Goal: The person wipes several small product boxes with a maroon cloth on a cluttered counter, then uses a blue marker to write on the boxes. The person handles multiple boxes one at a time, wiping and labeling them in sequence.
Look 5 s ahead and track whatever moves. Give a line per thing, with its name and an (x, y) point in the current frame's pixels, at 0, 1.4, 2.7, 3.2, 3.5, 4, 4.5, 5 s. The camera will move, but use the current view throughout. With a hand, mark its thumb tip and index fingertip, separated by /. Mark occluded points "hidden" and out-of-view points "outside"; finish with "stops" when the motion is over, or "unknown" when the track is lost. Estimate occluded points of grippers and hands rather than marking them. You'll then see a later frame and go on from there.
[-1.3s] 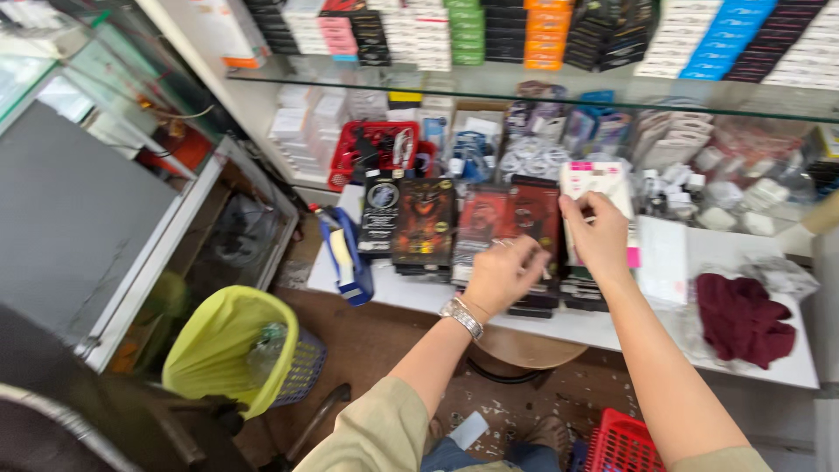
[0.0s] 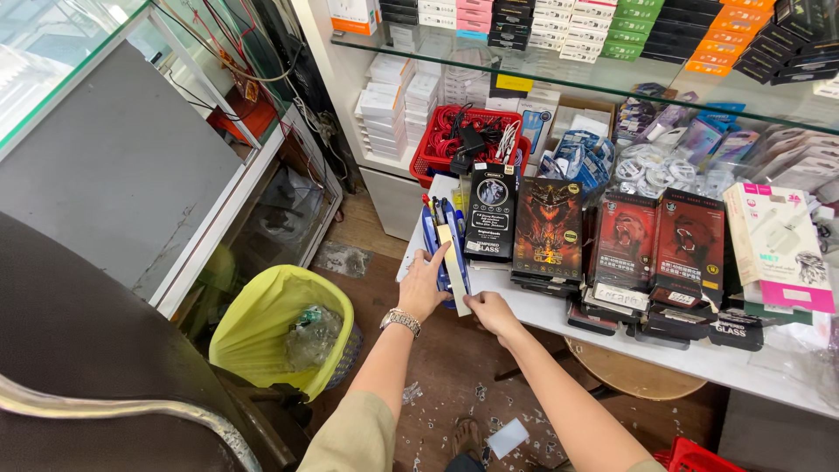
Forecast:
piece of masking tape: (463, 304) (685, 378) (795, 374) (774, 376) (774, 375) (797, 376) (825, 376) (825, 376)
left hand: (448, 299)/(447, 242) (688, 366)/(678, 360) (774, 372)/(769, 369) (758, 371)/(761, 372) (769, 372)/(760, 370) outside (633, 228)/(640, 237) (453, 226)/(409, 217)
right hand: (464, 297)/(468, 309) (687, 389)/(690, 389) (820, 380)/(828, 376) (805, 379)/(838, 380) (797, 384)/(828, 380) outside (678, 198)/(676, 198) (475, 237)/(471, 245)

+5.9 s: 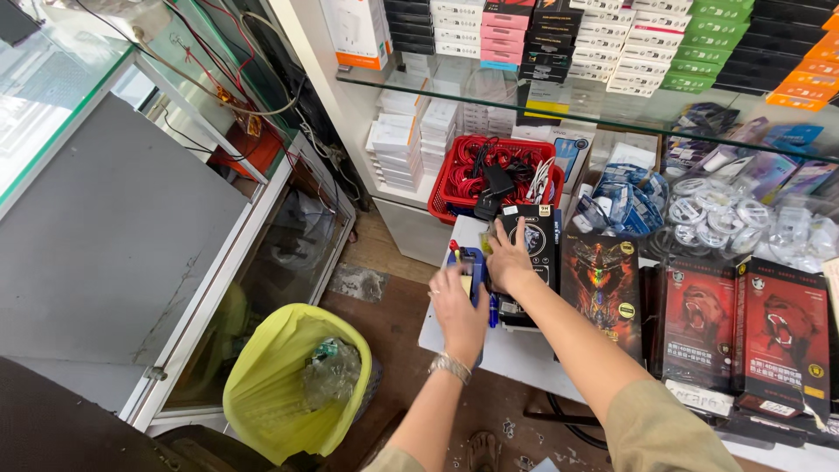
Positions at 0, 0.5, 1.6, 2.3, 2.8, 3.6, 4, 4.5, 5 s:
blue marker: (494, 309) hidden outside outside outside outside outside outside outside
blue marker cap: hidden hidden (735, 327) outside outside outside outside outside outside
blue tape dispenser: (467, 286) (454, 308) stops
left hand: (483, 291)/(463, 271) (493, 305)/(488, 303) (760, 334)/(751, 335) outside outside outside outside outside outside
right hand: (495, 281)/(494, 264) (501, 285)/(501, 275) outside/(820, 349) outside outside outside outside outside outside

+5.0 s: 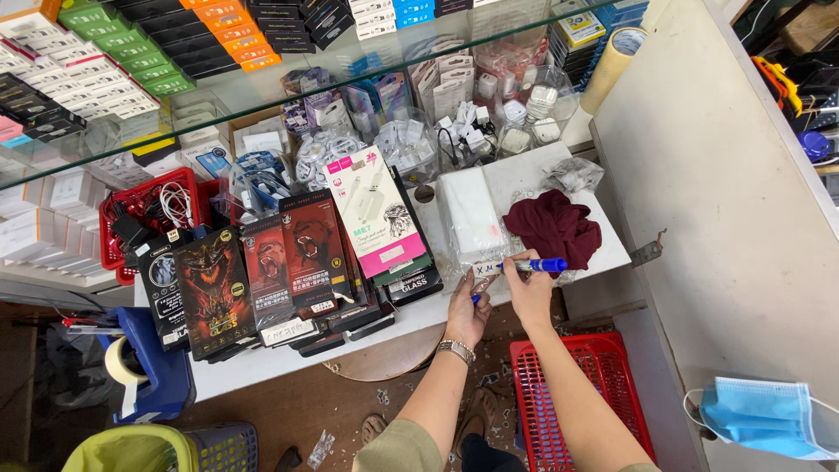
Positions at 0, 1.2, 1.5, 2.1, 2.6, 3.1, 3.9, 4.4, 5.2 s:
blue marker: (535, 265) (565, 264) (550, 270) (455, 329) (402, 370) (423, 361) (483, 299) (423, 272) (427, 276)
blue marker cap: (476, 298) (479, 323) (459, 305) (406, 352) (361, 401) (373, 407) (367, 319) (364, 277) (361, 280)
left hand: (471, 273)/(477, 266) (489, 294)/(498, 303) (461, 283)/(477, 290) (407, 364)/(416, 346) (366, 413)/(376, 402) (381, 418)/(383, 401) (377, 272)/(385, 277) stops
right hand: (506, 260)/(511, 263) (536, 252)/(537, 257) (531, 256)/(516, 268) (432, 322)/(431, 333) (385, 361)/(389, 374) (414, 341)/(416, 354) (443, 295)/(446, 288) (385, 267)/(393, 264) (386, 274)/(393, 270)

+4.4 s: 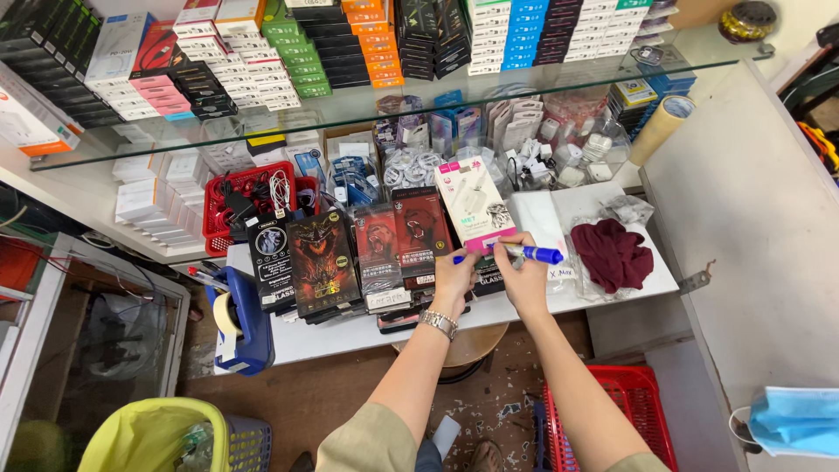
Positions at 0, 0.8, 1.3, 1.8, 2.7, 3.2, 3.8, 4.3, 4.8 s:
blue marker: (530, 252) (532, 256) (536, 254) (538, 253) (539, 232) (607, 230) (578, 226) (535, 248) (532, 256)
blue marker cap: (459, 260) (459, 261) (458, 261) (459, 261) (447, 248) (500, 234) (454, 256) (467, 265) (467, 265)
white and pink product box: (476, 206) (476, 205) (476, 206) (475, 206) (483, 210) (546, 205) (550, 223) stops
left hand: (477, 254)/(481, 255) (480, 254)/(483, 257) (479, 254)/(481, 259) (481, 253)/(478, 262) (461, 240)/(460, 236) (518, 229)/(524, 227) (466, 251)/(456, 258) (480, 263)/(472, 267) (481, 263)/(474, 269)
right hand: (496, 244)/(502, 243) (496, 250)/(500, 249) (501, 247)/(507, 247) (505, 243)/(510, 242) (518, 224)/(524, 213) (581, 223)/(591, 212) (562, 217)/(562, 204) (502, 255)/(506, 249) (499, 256)/(506, 253)

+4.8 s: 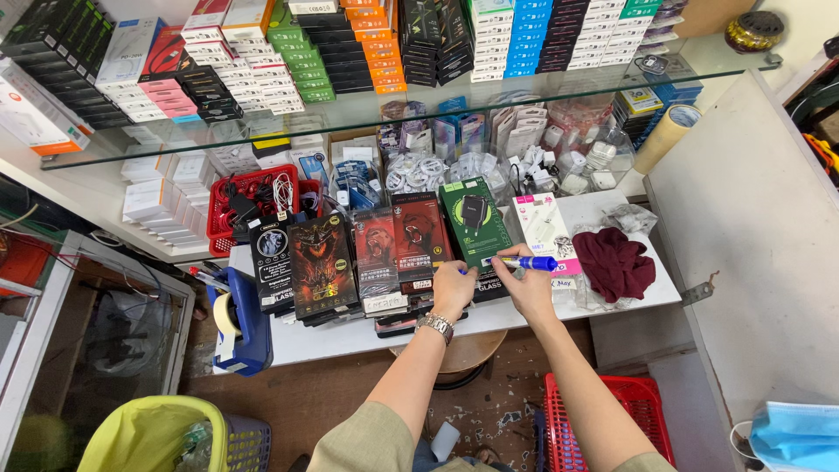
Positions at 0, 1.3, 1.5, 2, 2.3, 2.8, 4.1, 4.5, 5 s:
blue marker: (527, 262) (529, 263) (537, 259) (536, 262) (542, 259) (539, 258) (594, 239) (583, 233) (521, 231)
green charger box: (477, 223) (477, 223) (477, 223) (477, 223) (477, 223) (477, 223) (551, 230) (557, 232) (560, 232)
stack of black screen protector boxes: (490, 285) (490, 285) (490, 285) (490, 285) (490, 285) (490, 285) (490, 285) (490, 285) (477, 233)
left hand: (477, 268)/(470, 273) (476, 267)/(473, 275) (476, 267)/(473, 274) (478, 268)/(475, 278) (476, 268)/(474, 278) (476, 268)/(474, 278) (472, 260)/(460, 263) (473, 251)/(464, 256) (473, 242)/(462, 235)
right hand: (493, 261)/(501, 258) (497, 259)/(505, 258) (501, 257)/(509, 258) (502, 259)/(509, 258) (506, 256)/(513, 256) (505, 256)/(512, 256) (576, 238)/(582, 226) (564, 221)/(568, 215) (507, 240)/(512, 230)

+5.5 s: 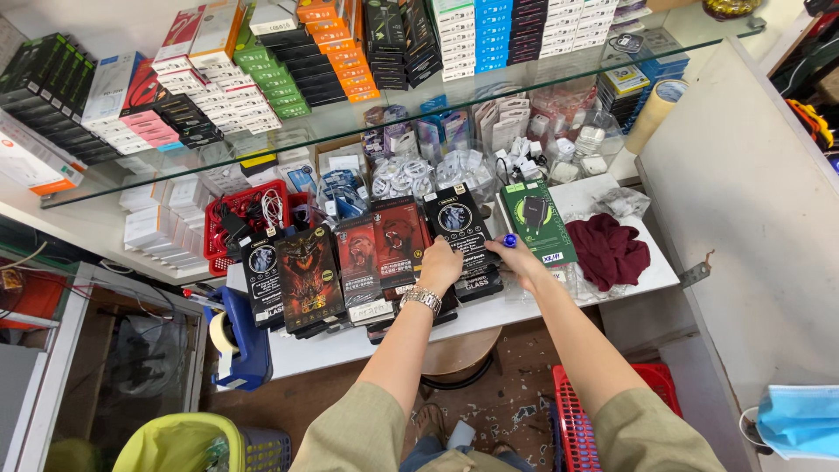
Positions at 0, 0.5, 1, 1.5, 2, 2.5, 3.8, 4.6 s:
blue marker: (509, 239) (510, 227) (500, 206) (501, 214) (501, 215) (504, 233) (640, 221) (502, 237)
blue marker cap: hidden hidden (439, 236) (436, 241) (431, 241) (429, 241) (540, 224) (465, 246)
stack of black screen protector boxes: (460, 231) (463, 228) (458, 225) (455, 225) (454, 226) (454, 235) (591, 215) (589, 219)
left hand: (456, 250)/(443, 246) (456, 242)/(443, 230) (446, 233)/(440, 226) (444, 239)/(439, 234) (440, 241)/(435, 236) (436, 238)/(434, 229) (551, 216)/(555, 212) (481, 243)/(469, 251)
right hand: (486, 244)/(492, 243) (487, 233)/(504, 234) (476, 213)/(492, 222) (478, 218)/(486, 232) (479, 220)/(489, 230) (475, 234)/(481, 234) (616, 218)/(610, 222) (485, 234)/(491, 224)

